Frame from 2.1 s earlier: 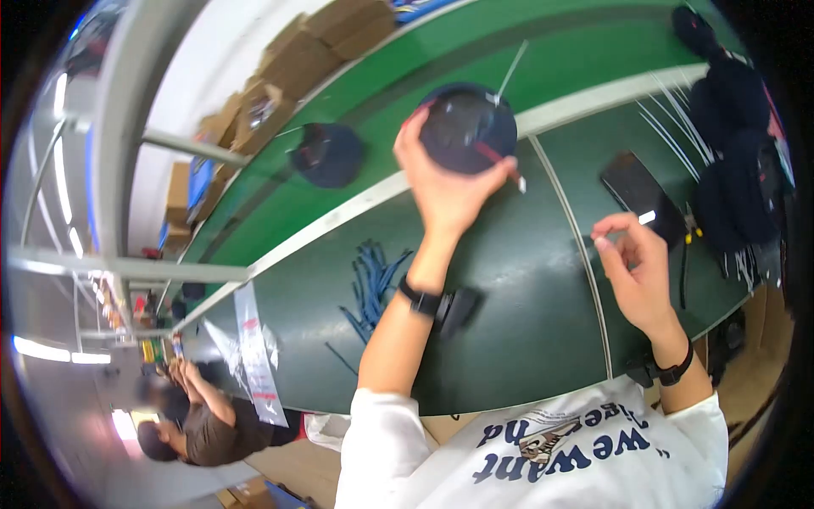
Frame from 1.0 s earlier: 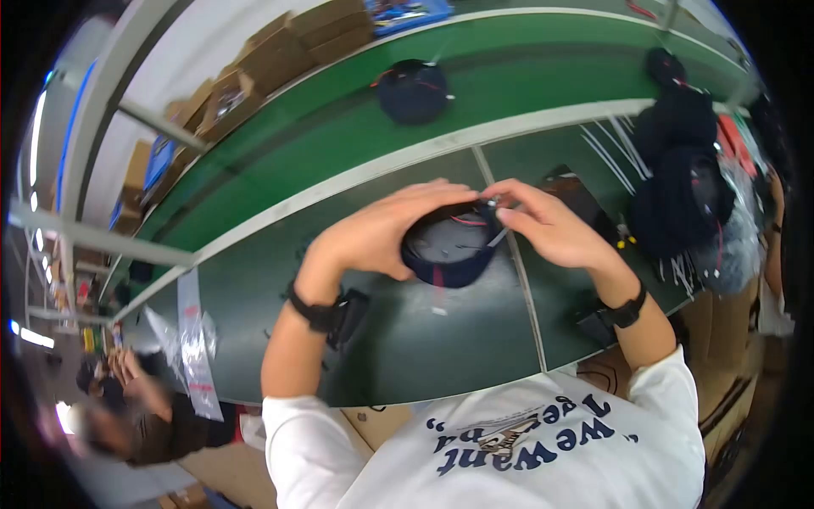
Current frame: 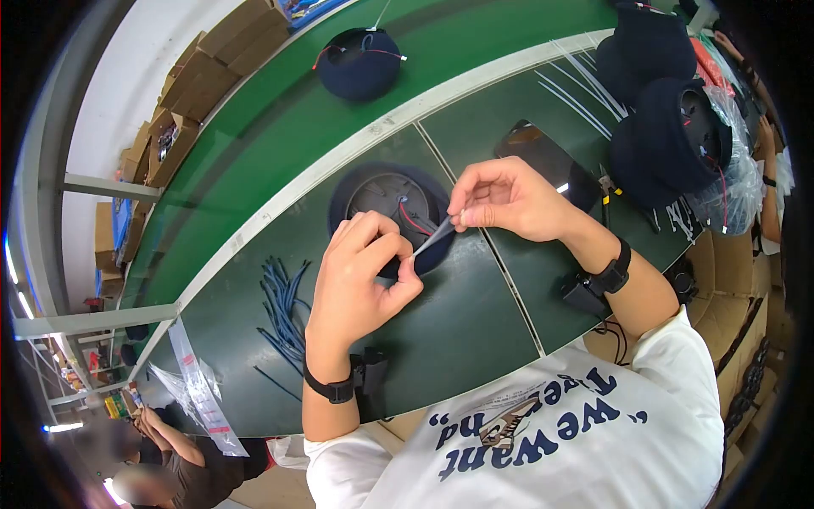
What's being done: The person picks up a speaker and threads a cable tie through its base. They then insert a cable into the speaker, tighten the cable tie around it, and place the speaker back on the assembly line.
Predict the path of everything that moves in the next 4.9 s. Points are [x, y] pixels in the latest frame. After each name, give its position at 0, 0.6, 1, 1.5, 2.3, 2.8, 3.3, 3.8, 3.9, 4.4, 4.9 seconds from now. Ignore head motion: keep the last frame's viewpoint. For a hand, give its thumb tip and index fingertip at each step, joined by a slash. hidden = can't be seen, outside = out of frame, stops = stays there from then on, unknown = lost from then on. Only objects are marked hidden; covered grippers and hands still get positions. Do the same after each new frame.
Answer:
round navy fabric speaker: [389, 216] [392, 217] [391, 215] [384, 220] [406, 234] [406, 238] [410, 238] [418, 246] [420, 247] [423, 245] [423, 240]
white cable tie: [434, 237] [436, 236] [444, 231] [459, 239] [470, 272] [468, 283] [474, 286] [481, 291] [480, 296] [477, 309] [483, 291]
left hand: [406, 264]/[400, 257] [405, 265]/[399, 257] [420, 261]/[413, 246] [443, 238]/[445, 230] [432, 294]/[369, 187] [437, 288]/[390, 205] [440, 287]/[394, 209] [437, 287]/[401, 217] [440, 289]/[400, 211] [368, 305]/[340, 262] [442, 295]/[429, 279]
right hand: [463, 224]/[453, 212] [461, 229]/[454, 214] [450, 238]/[443, 226] [472, 240]/[487, 231] [454, 295]/[418, 166] [448, 285]/[406, 181] [448, 281]/[405, 185] [448, 274]/[413, 213] [448, 275]/[410, 210] [500, 298]/[482, 267] [501, 296]/[503, 286]

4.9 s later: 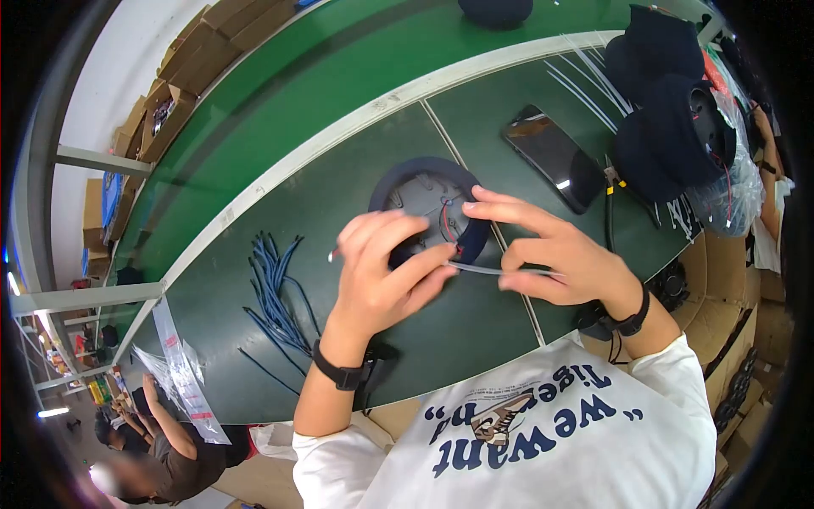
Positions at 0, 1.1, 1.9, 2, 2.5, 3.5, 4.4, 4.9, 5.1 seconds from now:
round navy fabric speaker: [429, 213] [434, 220] [434, 213] [434, 214] [424, 224] [435, 218] [435, 218] [441, 217] [464, 239]
short blue cable: hidden hidden hidden hidden hidden [453, 165] [474, 196] [537, 193] [562, 267]
white cable tie: [490, 270] [489, 289] [470, 273] [472, 271] [493, 279] [493, 279] [493, 279] [497, 282] [550, 208]
left hand: [446, 273]/[434, 254] [415, 225]/[416, 188] [455, 275]/[460, 254] [454, 272]/[461, 254] [358, 243]/[338, 219] [368, 173]/[382, 161] [416, 199]/[416, 182] [399, 275]/[404, 169] [447, 304]/[444, 203]
right hand: [509, 275]/[512, 264] [452, 196]/[412, 159] [487, 291]/[494, 278] [492, 286]/[496, 275] [501, 265]/[507, 257] [524, 94]/[475, 69] [456, 202]/[448, 184] [506, 195]/[500, 184] [534, 260]/[527, 250]

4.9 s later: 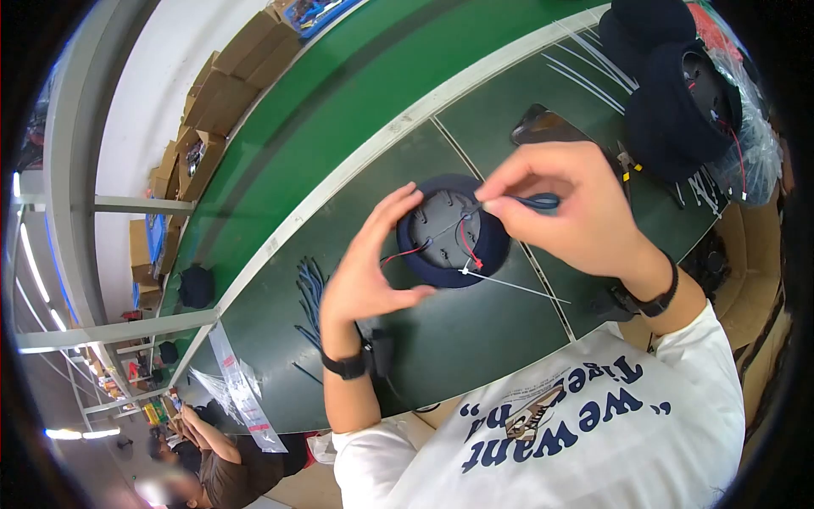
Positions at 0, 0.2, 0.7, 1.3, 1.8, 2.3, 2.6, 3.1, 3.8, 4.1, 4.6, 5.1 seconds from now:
round navy fabric speaker: [454, 232] [480, 248] [490, 243] [489, 243] [485, 241] [448, 220] [315, 135] [317, 119] stops
round navy fabric speaker: [196, 286] [196, 286] [196, 286] [196, 286] [196, 286] [196, 286] [196, 286] [199, 270] [375, 245] [400, 227] stops
short blue cable: [528, 202] [563, 268] [544, 290] [538, 276] [530, 271] [495, 232] [293, 127] hidden hidden hidden hidden hidden
white cable tie: [514, 285] [561, 207] [576, 203] [562, 204] [548, 199] [503, 160] [306, 96] [293, 82] [293, 82] [293, 82] hidden hidden
white cable tie: hidden hidden hidden hidden hidden hidden hidden hidden [466, 266] [477, 269] [474, 249] [471, 251]
left hand: [426, 287]/[416, 192] [474, 309]/[456, 218] [495, 291]/[495, 248] [491, 282]/[501, 244] [488, 291]/[493, 236] [463, 260]/[421, 193] [344, 144]/[283, 142] [228, 234]/[188, 254] [359, 284]/[339, 249] [396, 278]/[401, 248] [467, 268]/[454, 267] [464, 269]/[452, 270]
right hand: [499, 208]/[492, 199] [538, 264]/[528, 256] [538, 286]/[527, 281] [525, 279]/[521, 275] [521, 281]/[512, 270] [561, 245]/[565, 233] [560, 201]/[567, 173] [581, 208]/[573, 164] [445, 220]/[437, 198] [465, 213]/[465, 206] [470, 220]/[471, 213] [465, 231]/[467, 220]

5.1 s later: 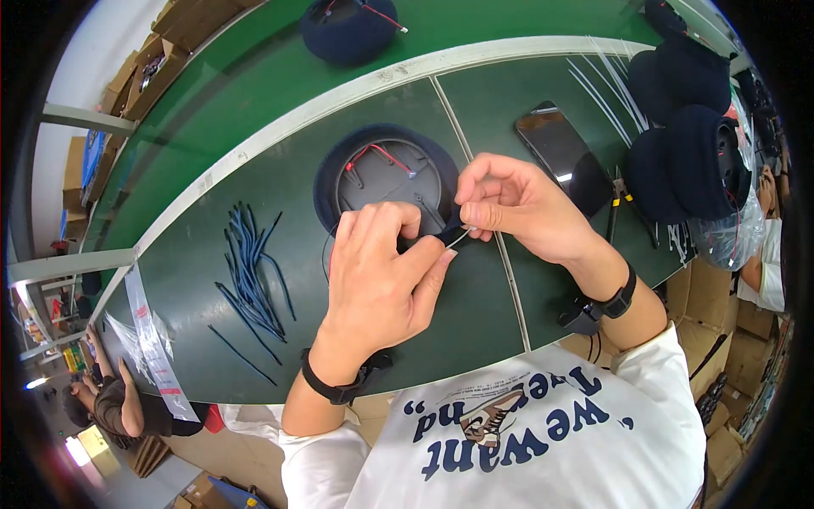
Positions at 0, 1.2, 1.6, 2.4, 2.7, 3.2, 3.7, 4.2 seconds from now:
round navy fabric speaker: [387, 186] [391, 205] [401, 206] [409, 198] [410, 193] [406, 198] [408, 203] [406, 185]
white cable tie: [459, 238] [502, 258] [493, 245] [501, 257] [515, 248] [500, 253] [487, 271] [489, 239]
left hand: [444, 257]/[429, 256] [416, 262]/[415, 249] [412, 294]/[346, 154] [384, 279]/[296, 170] [442, 270]/[433, 246] [415, 253]/[422, 242] [420, 278]/[359, 148] [275, 240]/[260, 220]
right hand: [463, 214]/[462, 200] [553, 269]/[554, 235] [460, 269]/[414, 134] [455, 269]/[433, 170] [461, 255]/[472, 235] [484, 259]/[493, 245] [446, 272]/[432, 131] [459, 230]/[439, 124]

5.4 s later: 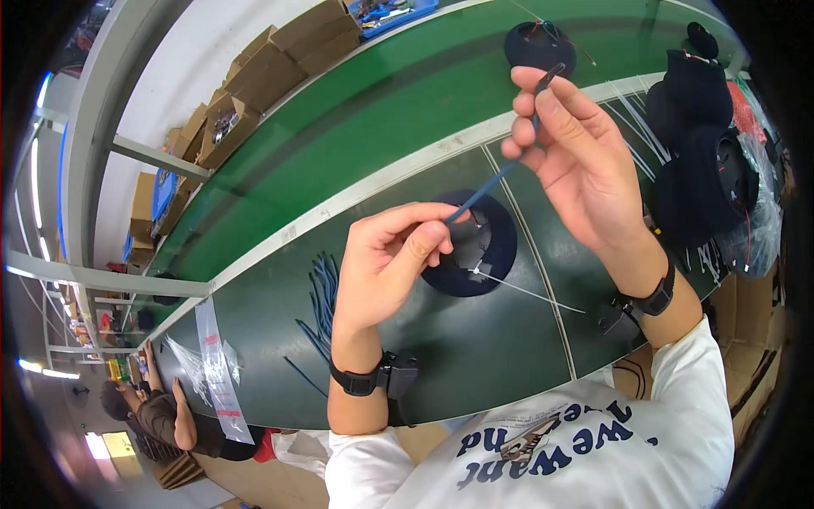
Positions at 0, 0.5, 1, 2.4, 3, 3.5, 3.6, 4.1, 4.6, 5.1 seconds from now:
round navy fabric speaker: [467, 244] [467, 244] [467, 244] [519, 256] [515, 250] [513, 249] [512, 249] [511, 246] [429, 170] [383, 122]
round navy fabric speaker: [716, 185] [716, 185] [716, 185] [716, 185] [716, 185] [716, 185] [716, 185] [716, 185] [716, 185] [646, 186]
short blue cable: [491, 185] [476, 213] [484, 218] [570, 268] [556, 274] [553, 273] [553, 271] [552, 270] [444, 146] hidden
white cable tie: [528, 293] [528, 293] [528, 293] [627, 232] [598, 228] [592, 224] [593, 223] [587, 219] [495, 96] hidden
left hand: [442, 219]/[456, 212] [446, 227]/[427, 217] [451, 236]/[434, 224] [513, 315]/[509, 213] [520, 291]/[515, 241] [519, 294]/[511, 239] [519, 294]/[512, 240] [519, 291]/[504, 230] [462, 205]/[376, 145] [373, 162]/[309, 128]
right hand: [554, 101]/[508, 80] [460, 219]/[447, 207] [464, 232]/[452, 228] [552, 281]/[552, 273] [543, 296]/[545, 290] [537, 289]/[540, 285] [537, 288]/[540, 283] [534, 281]/[533, 274] [699, 229]/[714, 218] [675, 264]/[693, 249]

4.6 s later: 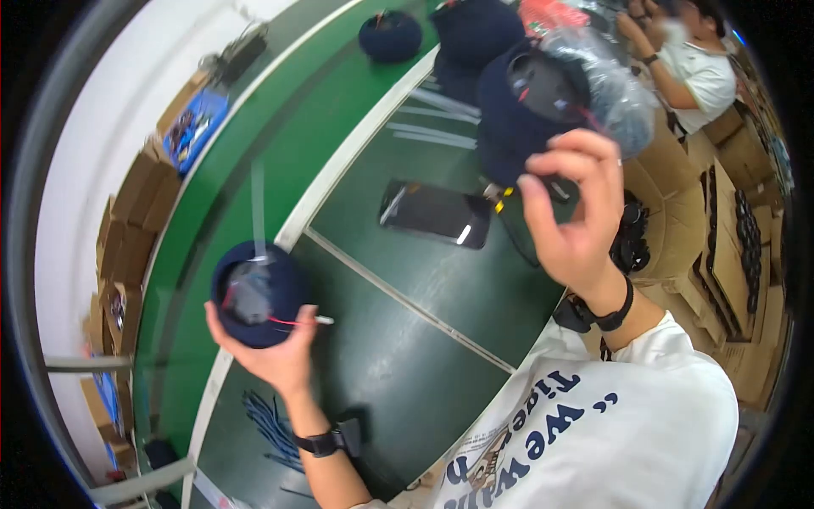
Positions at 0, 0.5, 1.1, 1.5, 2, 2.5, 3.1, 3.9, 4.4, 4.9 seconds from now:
round navy fabric speaker: [259, 294] [215, 264] stops
round navy fabric speaker: [534, 98] [454, 171] [353, 306] [347, 302] [314, 310] stops
short blue cable: [254, 270] hidden hidden hidden hidden [203, 259] [203, 259] hidden hidden hidden
white cable tie: [258, 207] hidden hidden hidden [182, 233] [182, 233] hidden hidden hidden hidden
white cable tie: hidden hidden hidden hidden hidden [338, 389] [320, 349] [355, 394] stops
left hand: [304, 304]/[210, 300] [227, 303]/[166, 304] [315, 374]/[291, 362] [338, 397]/[340, 407] [325, 433]/[327, 399] [332, 385]/[329, 388] [326, 344]/[322, 339] [345, 344]/[337, 338] stops
right hand: [524, 181]/[533, 159] [522, 230]/[526, 210] [366, 290]/[334, 292] [393, 358]/[373, 355] [364, 346]/[341, 343] [354, 342]/[332, 336] [347, 328]/[342, 324] stops

